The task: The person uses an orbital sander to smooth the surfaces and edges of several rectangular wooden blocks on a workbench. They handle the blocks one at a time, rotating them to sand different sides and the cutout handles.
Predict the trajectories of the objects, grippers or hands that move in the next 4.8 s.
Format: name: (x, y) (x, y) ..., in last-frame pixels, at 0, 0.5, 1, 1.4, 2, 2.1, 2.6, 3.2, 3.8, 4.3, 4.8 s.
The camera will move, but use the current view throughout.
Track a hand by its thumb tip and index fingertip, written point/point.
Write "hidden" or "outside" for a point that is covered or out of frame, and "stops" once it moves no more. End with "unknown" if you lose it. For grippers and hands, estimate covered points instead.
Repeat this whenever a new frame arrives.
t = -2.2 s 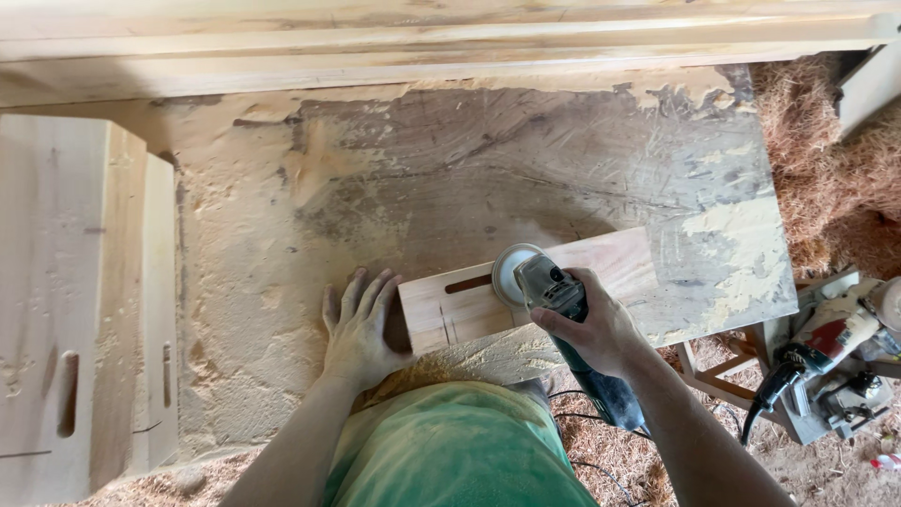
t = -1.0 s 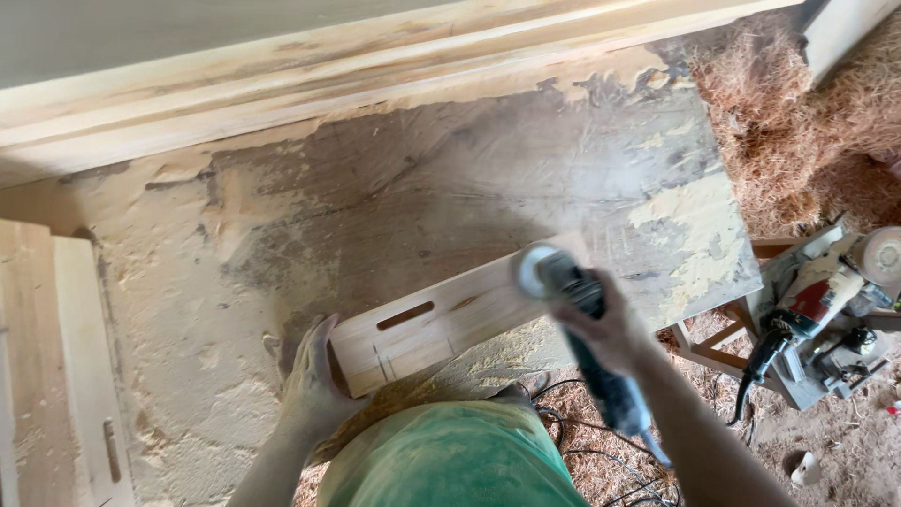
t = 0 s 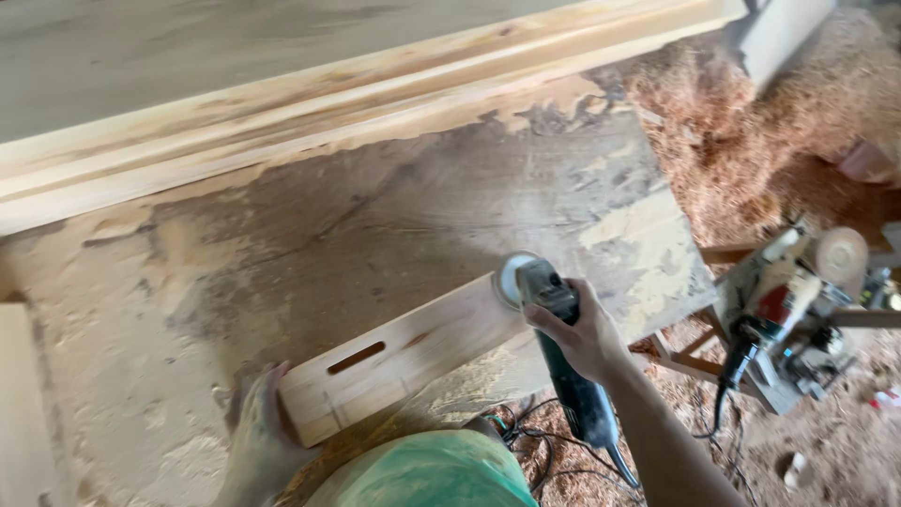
dark teal angle grinder with sanding disc: (560, 342) (484, 377) (394, 411) (365, 425) (513, 358) (536, 343) (523, 367) (402, 436) (375, 457) (403, 427) (377, 458)
pale wooden block with slot: (411, 352) (438, 342) (435, 341) (430, 337) stops
left hand: (325, 449)/(281, 362) (345, 443)/(294, 360) stops
right hand: (526, 318)/(556, 292) (443, 370)/(476, 322) (347, 419)/(389, 354) (316, 443)/(358, 368) (475, 341)/(509, 303) (503, 321)/(533, 291) (491, 353)/(526, 320) (362, 451)/(402, 382) (335, 486)/(371, 405) (358, 438)/(407, 376) (335, 492)/(371, 411)

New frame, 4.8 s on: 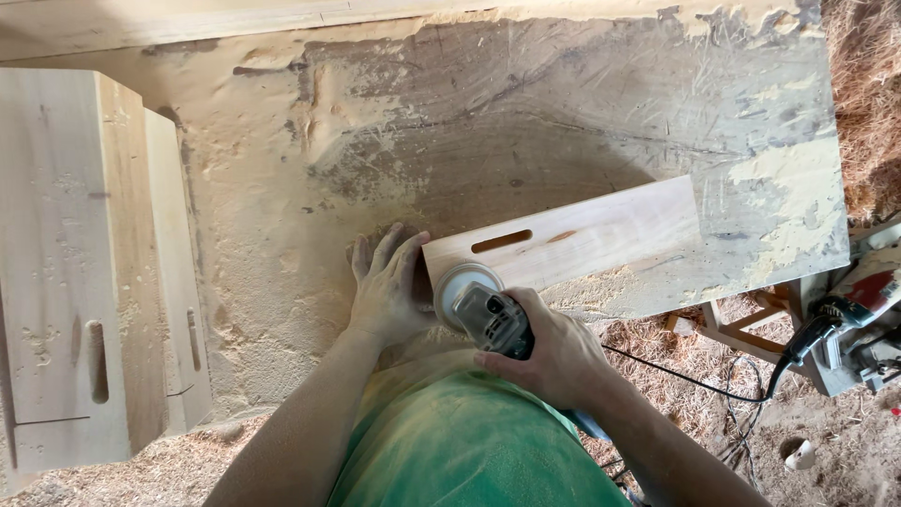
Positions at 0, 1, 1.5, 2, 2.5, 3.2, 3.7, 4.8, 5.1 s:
dark teal angle grinder with sanding disc: (515, 342) (656, 303) (695, 293) (542, 302) (595, 292) (636, 302) (685, 281) (688, 306) (680, 307)
pale wooden block with slot: (563, 244) (556, 244) (551, 244) (551, 237) (541, 238) (531, 243) (508, 253) (516, 248) (517, 248)
left hand: (451, 322)/(424, 235) (437, 318)/(424, 231) (434, 320)/(421, 230) (437, 314)/(419, 225) (434, 312)/(415, 224) (438, 310)/(407, 216) (425, 309)/(403, 229) stops
right hand: (476, 362)/(505, 298) (621, 294)/(646, 256) (677, 263)/(699, 250) (507, 310)/(535, 264) (560, 285)/(591, 245) (609, 287)/(635, 259) (668, 246)/(685, 235) (679, 269)/(693, 260) (668, 273)/(684, 262)

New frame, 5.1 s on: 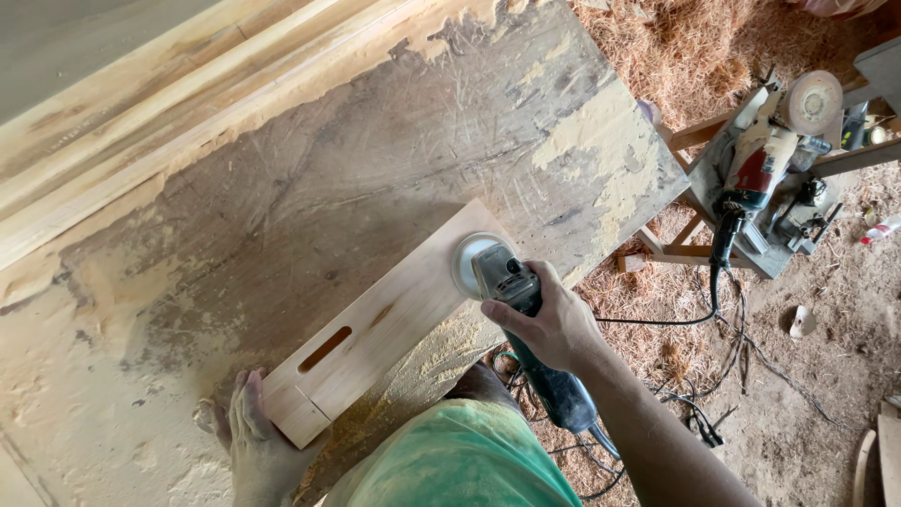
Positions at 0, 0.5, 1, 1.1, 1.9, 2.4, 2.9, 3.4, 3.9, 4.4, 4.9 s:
dark teal angle grinder with sanding disc: (527, 327) (486, 350) (398, 406) (383, 419) (598, 263) (597, 272) (496, 358) (478, 377) (601, 291) (645, 258) (593, 265)
pale wooden block with slot: (386, 324) (404, 306) (412, 293) (409, 293) (396, 307) (390, 320) (406, 331) (408, 329) (402, 329) (409, 331) (398, 304)
left hand: (326, 425)/(251, 374) (336, 423)/(261, 363) (330, 415)/(272, 353) (331, 413)/(272, 353) (337, 427)/(234, 359) (354, 424)/(288, 348) (380, 420)/(332, 376) (380, 409)/(340, 368) (376, 414)/(333, 371) (385, 434)/(320, 366) (353, 397)/(313, 356)
right hand: (487, 309)/(523, 272) (440, 348)/(475, 296) (345, 436)/(384, 359) (333, 451)/(368, 370) (565, 233)/(589, 213) (580, 250)/(580, 224) (451, 388)/(463, 301) (427, 407)/(440, 320) (554, 288)/(577, 235) (619, 235)/(643, 203) (577, 266)/(575, 205)

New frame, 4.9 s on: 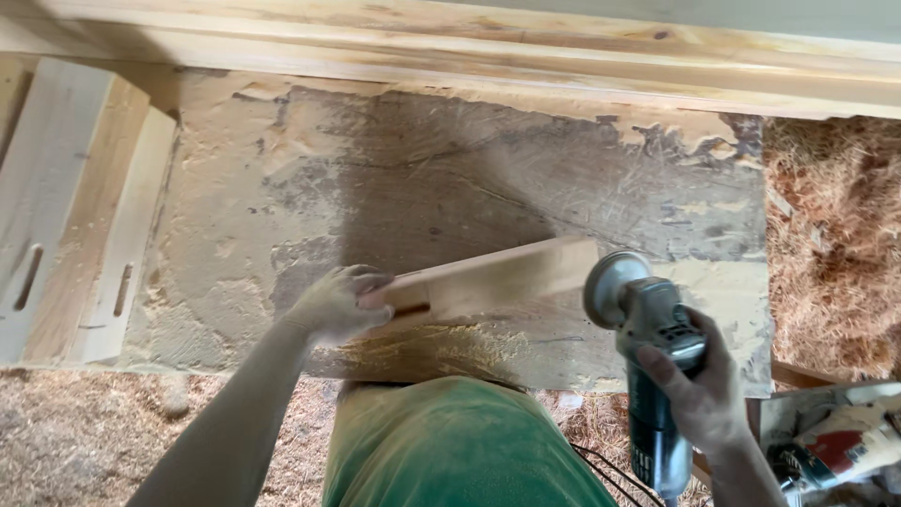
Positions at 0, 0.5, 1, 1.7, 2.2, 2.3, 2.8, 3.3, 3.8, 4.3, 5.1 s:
dark teal angle grinder with sanding disc: (656, 366) (562, 339) (514, 328) (401, 337) (396, 340) (405, 340) (462, 331) (538, 316) (607, 301) (576, 304) (592, 317)
pale wooden block with slot: (476, 283) (482, 279) (480, 279) (475, 277) (475, 278) (477, 277) (482, 281) (480, 279) (463, 278) (460, 289) (457, 294)
left hand: (396, 319)/(388, 272) (379, 342)/(347, 277) (375, 335)/(358, 283) (375, 333)/(360, 283) (374, 333)/(360, 284) (374, 334)/(359, 284) (376, 337)/(358, 281) (373, 330)/(356, 277) (370, 332)/(355, 275) stops
right hand: (645, 353)/(672, 313) (526, 311)/(568, 279) (473, 308)/(522, 282) (356, 337)/(408, 291) (347, 347)/(401, 294) (356, 344)/(413, 294) (414, 326)/(471, 286) (494, 304)/(544, 269) (571, 272)/(612, 257) (543, 279)/(585, 262) (566, 280)/(606, 275)

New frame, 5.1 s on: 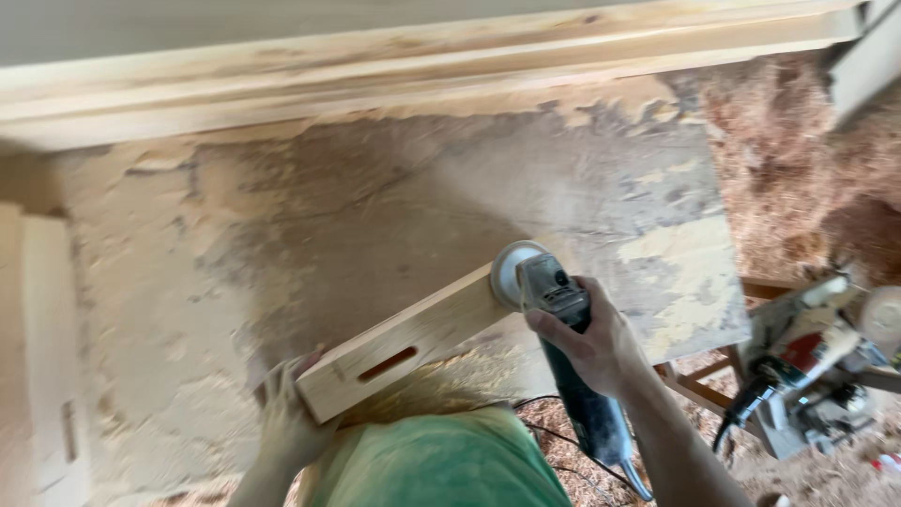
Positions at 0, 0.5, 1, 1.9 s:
dark teal angle grinder with sanding disc: (567, 345) (485, 384) (374, 427) (554, 336)
pale wooden block with slot: (425, 335) (454, 315) (445, 315) (431, 318)
right hand: (535, 319)/(569, 290) (440, 375)/(485, 324) (321, 446)/(370, 367) (511, 325)/(546, 285)

